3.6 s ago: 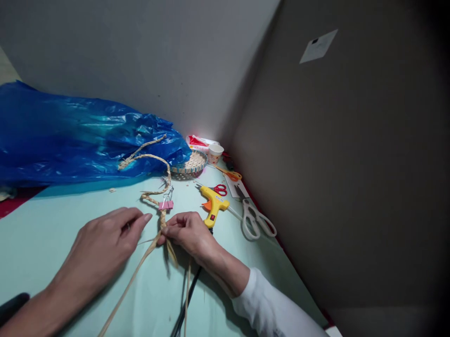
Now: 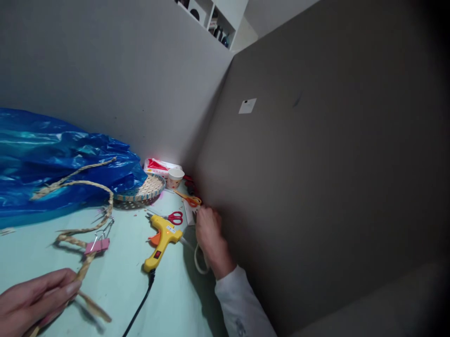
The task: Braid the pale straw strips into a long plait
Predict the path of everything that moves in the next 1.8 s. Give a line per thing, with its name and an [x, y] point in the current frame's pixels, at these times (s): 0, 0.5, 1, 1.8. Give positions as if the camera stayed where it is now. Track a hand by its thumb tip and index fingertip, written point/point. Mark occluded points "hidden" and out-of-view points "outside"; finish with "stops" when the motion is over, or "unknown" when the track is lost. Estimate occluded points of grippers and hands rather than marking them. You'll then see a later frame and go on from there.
blue plastic bag: [60, 167] [60, 167] [60, 167] outside
right hand: [203, 215]/[197, 214] [199, 213]/[201, 214] [185, 206]/[189, 200] [60, 186]/[51, 189]

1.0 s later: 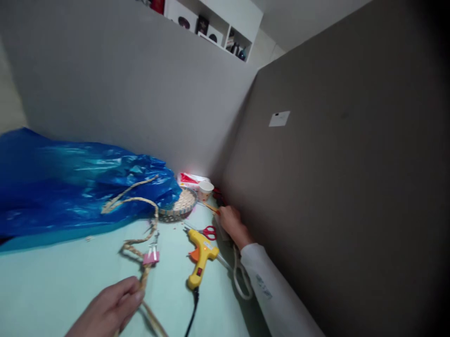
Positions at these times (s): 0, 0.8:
blue plastic bag: [81, 185] [69, 186]
right hand: [215, 219]/[219, 213] [121, 201]/[115, 204]

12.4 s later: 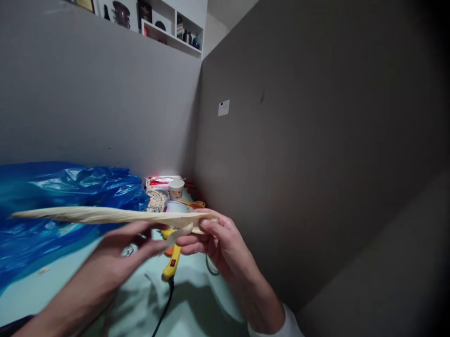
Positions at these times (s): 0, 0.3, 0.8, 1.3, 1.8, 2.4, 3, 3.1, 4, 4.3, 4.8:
braided straw plait: hidden [114, 246] [114, 246] [114, 246] [114, 246] [107, 283] [107, 284] [107, 284] [107, 282] [104, 283] [105, 284]
narrow pale straw strip: [165, 242] [144, 321] outside outside [151, 316] outside outside outside outside [118, 325] outside
wide pale straw husk: [120, 216] [187, 215] [228, 250] [219, 265] stops
left hand: [162, 240]/[161, 232] [179, 260]/[175, 276] [122, 283]/[124, 263] unknown
right hand: [199, 223]/[190, 218] [231, 211]/[227, 207] [234, 219]/[229, 220] [100, 304]/[99, 319] [139, 265]/[148, 261] [104, 318]/[120, 322] [121, 312]/[122, 321] [121, 307]/[123, 306] [113, 308]/[112, 299] [108, 305]/[110, 308] [113, 312]/[112, 318]

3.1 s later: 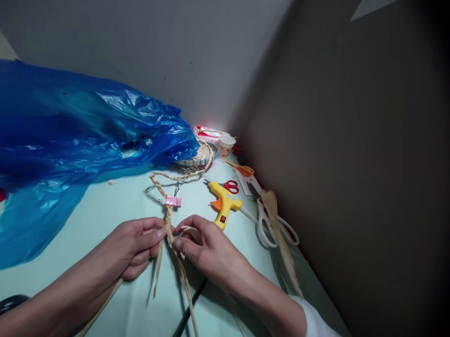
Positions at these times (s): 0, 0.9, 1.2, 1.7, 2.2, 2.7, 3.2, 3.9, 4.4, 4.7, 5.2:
narrow pale straw strip: [224, 293] [198, 299] [175, 255] [172, 293] [166, 288] [167, 299] [176, 255] [202, 306] [192, 311] [185, 313] [187, 305]
left hand: [178, 234]/[168, 234] [176, 235]/[179, 230] [175, 244]/[178, 230] [176, 244]/[183, 233] [174, 230]/[176, 233] [172, 236]/[169, 242] [174, 238]/[167, 238] [176, 247]/[168, 240] [167, 240]/[157, 228] [162, 240]/[159, 235] [165, 254]/[164, 265]
right hand: [177, 239]/[178, 239] [170, 238]/[169, 230] [167, 235]/[169, 238] [171, 242]/[169, 246] [171, 247]/[175, 235] [168, 249]/[171, 258] [160, 305]/[155, 267] [164, 237]/[161, 243] [170, 246]/[174, 259] [168, 238]/[177, 258] [174, 243]/[169, 267]

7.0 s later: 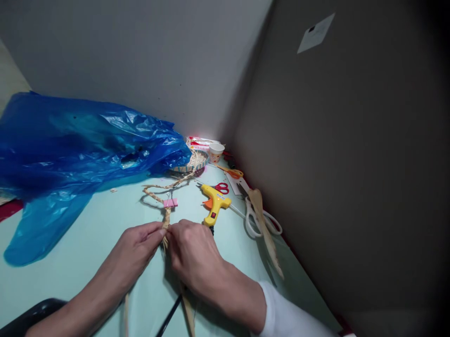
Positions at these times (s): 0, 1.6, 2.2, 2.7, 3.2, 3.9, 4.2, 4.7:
narrow pale straw strip: [127, 309] [134, 300] [140, 303] [134, 298] [129, 292] [138, 328] [135, 311] [139, 307]
left hand: [175, 230]/[168, 238] [170, 234]/[164, 223] [158, 243]/[153, 263] [150, 279]/[171, 260] [168, 228]/[165, 234] [176, 252]/[165, 270] [178, 247]/[162, 265] [171, 245]/[162, 259]
right hand: [173, 242]/[170, 249] [164, 236]/[167, 256] [168, 243]/[177, 258] [158, 239]/[157, 258] [159, 239]/[159, 259] [170, 269]/[169, 263] [170, 262]/[171, 257] [164, 269]/[164, 263]

